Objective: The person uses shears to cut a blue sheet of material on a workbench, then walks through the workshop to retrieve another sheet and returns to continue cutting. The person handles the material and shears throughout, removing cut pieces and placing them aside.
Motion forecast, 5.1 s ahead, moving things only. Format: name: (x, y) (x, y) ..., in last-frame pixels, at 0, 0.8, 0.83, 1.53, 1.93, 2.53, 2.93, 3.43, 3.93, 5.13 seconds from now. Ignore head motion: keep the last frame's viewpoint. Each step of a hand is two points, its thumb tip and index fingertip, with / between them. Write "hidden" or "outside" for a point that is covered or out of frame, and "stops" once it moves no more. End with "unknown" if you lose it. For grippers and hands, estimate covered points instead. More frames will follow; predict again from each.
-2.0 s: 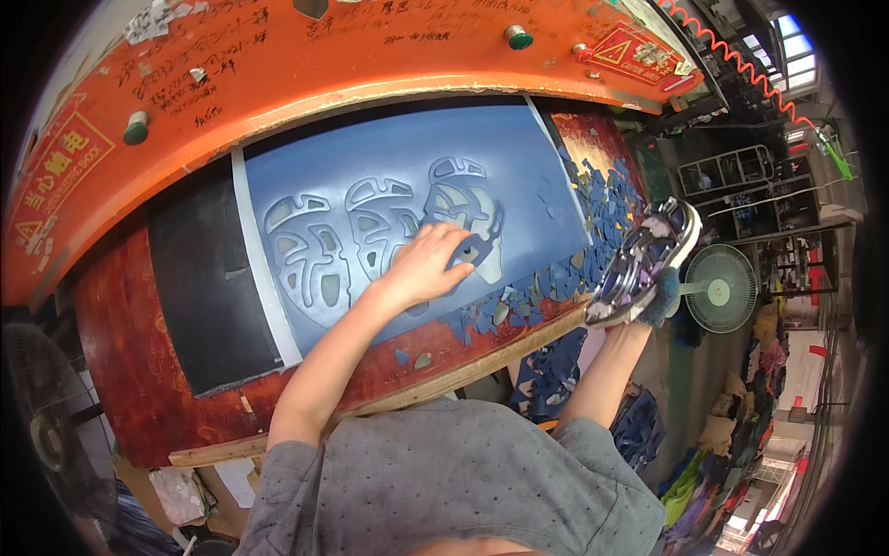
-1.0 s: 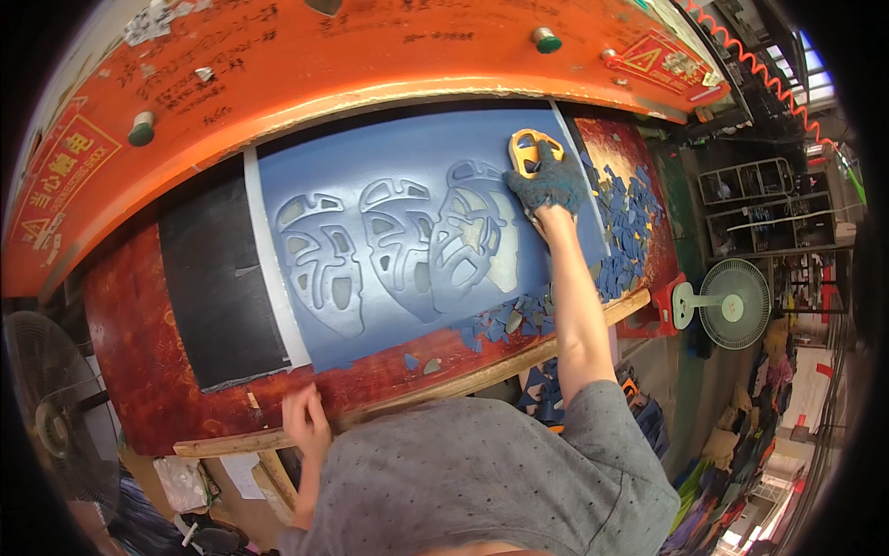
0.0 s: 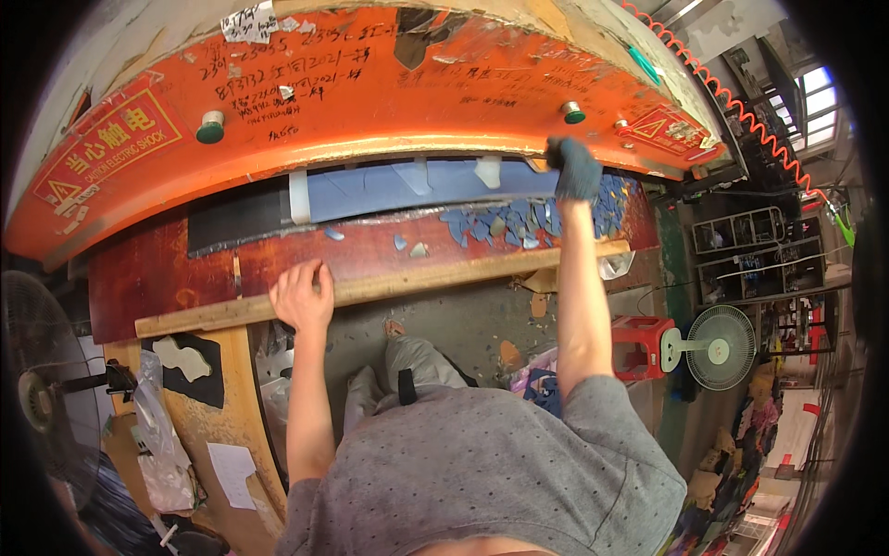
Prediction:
shoe-shaped metal cutting die: (539, 163) (531, 175) (531, 176) (526, 184) (533, 210) (627, 273) (595, 294) (592, 302) (597, 294) (608, 305)
teal-handled shears: (643, 64) (643, 64) (643, 64) (643, 64) (643, 64) (643, 64) (643, 64) (643, 64) (616, 43) (669, 259)
red sliding board with wooden edge: (378, 250) (377, 218) (376, 219) (396, 296) (400, 348) (406, 358) (421, 352) stops
left hand: (321, 270)/(317, 268) (323, 254)/(314, 258) (324, 254)/(314, 258) (352, 331)/(345, 335) (362, 385)/(362, 385) (370, 389)/(368, 384) (554, 315)/(557, 324) (579, 314)/(580, 316) (580, 304)/(583, 306) (606, 351)/(610, 337)
right hand: (555, 147)/(547, 154) (493, 328)/(487, 330) (497, 328)/(491, 330) (549, 216)/(556, 217) (518, 225)/(534, 193) (638, 271)/(625, 258) (611, 286)/(598, 281) (627, 257)/(629, 248) (612, 38)/(615, 21) (662, 249)/(663, 231)

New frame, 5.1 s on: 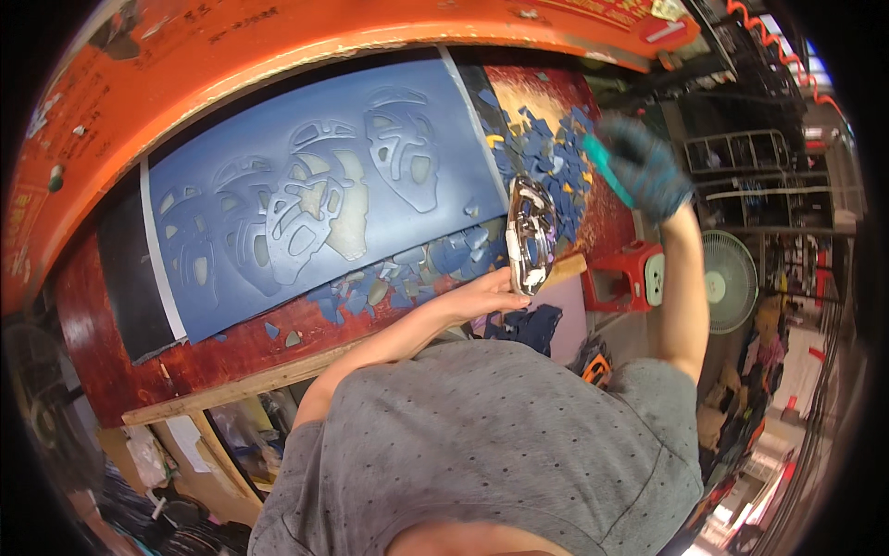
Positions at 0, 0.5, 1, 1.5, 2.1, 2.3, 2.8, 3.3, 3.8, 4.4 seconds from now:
teal-handled shears: (601, 161) (552, 300) (574, 260) (559, 238) (576, 236) (568, 236) (566, 227) (562, 199) (597, 196) (591, 235)
left hand: (525, 301)/(539, 278) (521, 307)/(521, 288) (513, 303)/(508, 277) (520, 302)/(499, 278) stops
right hand: (595, 148)/(598, 122) (561, 306)/(563, 286) (574, 262)/(567, 246) (565, 240)/(559, 227) (576, 237)/(568, 220) (577, 232)/(567, 219) (578, 218)/(567, 209) (570, 195)/(564, 184) (591, 200)/(586, 188) (593, 236)/(584, 223)

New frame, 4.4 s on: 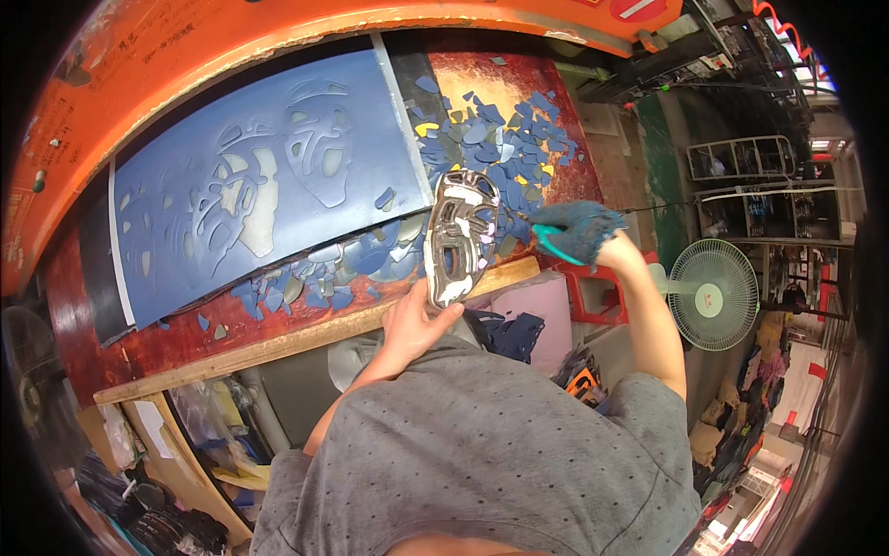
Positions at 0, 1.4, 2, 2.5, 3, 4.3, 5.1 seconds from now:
shoe-shaped metal cutting die: (461, 238) (461, 232) (474, 229) (486, 240) (518, 390) outside outside
teal-handled shears: (542, 234) (496, 13) outside hidden hidden hidden hidden
left hand: (457, 310)/(436, 286) (460, 300)/(451, 283) (449, 256)/(466, 257) (458, 266)/(473, 258) (452, 361)/(463, 392) outside outside
right hand: (542, 233)/(535, 219) (478, 8)/outside (571, 151)/(554, 144) (507, 250)/(490, 230) (523, 410)/(527, 379) outside outside

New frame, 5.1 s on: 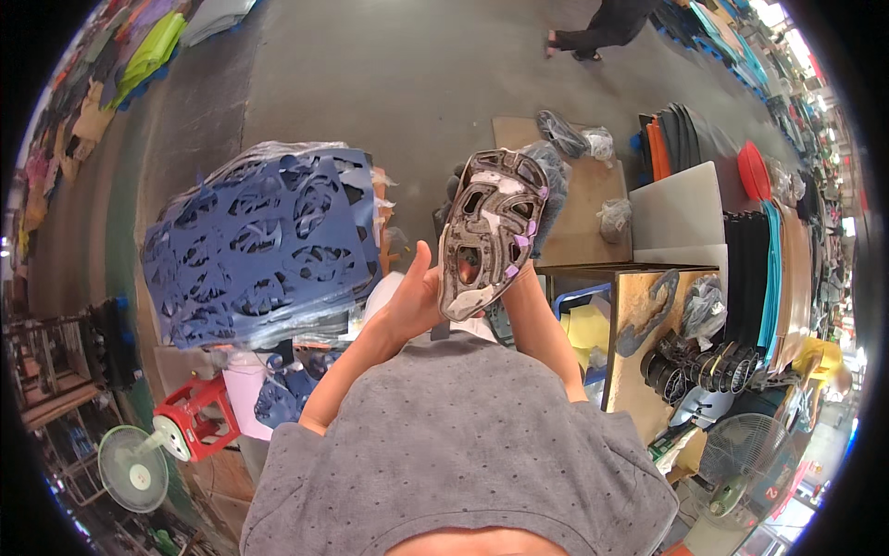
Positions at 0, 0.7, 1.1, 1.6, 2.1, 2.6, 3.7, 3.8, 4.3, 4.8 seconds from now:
shoe-shaped metal cutting die: (492, 231) (556, 144) (570, 310) (548, 452) (582, 444) (613, 450) (638, 455) stops
black marker pen: hidden hidden hidden hidden hidden hidden (640, 461) (631, 460) (607, 469) (641, 470)
left hand: (416, 240)/(483, 265) (496, 109)/(521, 159) (553, 261)/(536, 278) (539, 404)/(527, 429) (577, 413)/(575, 435) (594, 439)/(599, 455) (619, 446)/(625, 435) (617, 454)/(627, 441) (593, 466)/(596, 458) (589, 449)/(586, 446)
right hand: (520, 194)/(482, 185) (591, 157)/(569, 131) (587, 339)/(590, 304) (561, 471)/(572, 442) (597, 470)/(600, 440) (642, 454)/(638, 452) (650, 469)/(647, 468) (637, 471)/(634, 471) (613, 469)/(611, 468) (639, 476)/(637, 474)

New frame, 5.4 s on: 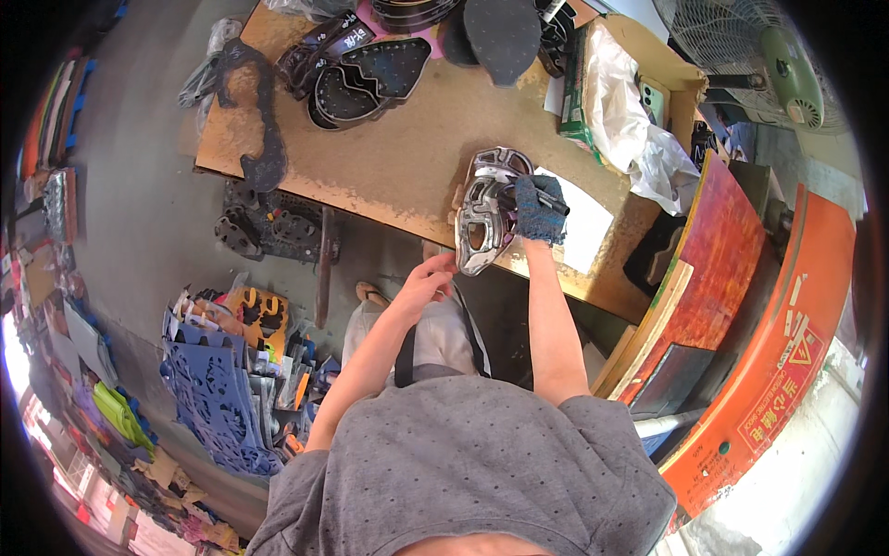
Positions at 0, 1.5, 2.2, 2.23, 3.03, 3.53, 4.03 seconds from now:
black marker pen: (542, 197) (543, 194) (541, 224) (539, 229) (507, 229) (611, 16) (589, 2)
left hand: (449, 275)/(453, 257) (455, 279)/(465, 263) (467, 257)/(456, 211) (470, 259)/(459, 208) (457, 274)/(454, 219) (452, 295)/(448, 281) (443, 296)/(439, 284)
right hand: (519, 181)/(524, 181) (520, 180)/(525, 182) (535, 207)/(530, 213) (531, 213)/(527, 219) (476, 227)/(472, 235) (598, 5)/(600, 10) (583, 22)/(591, 20)

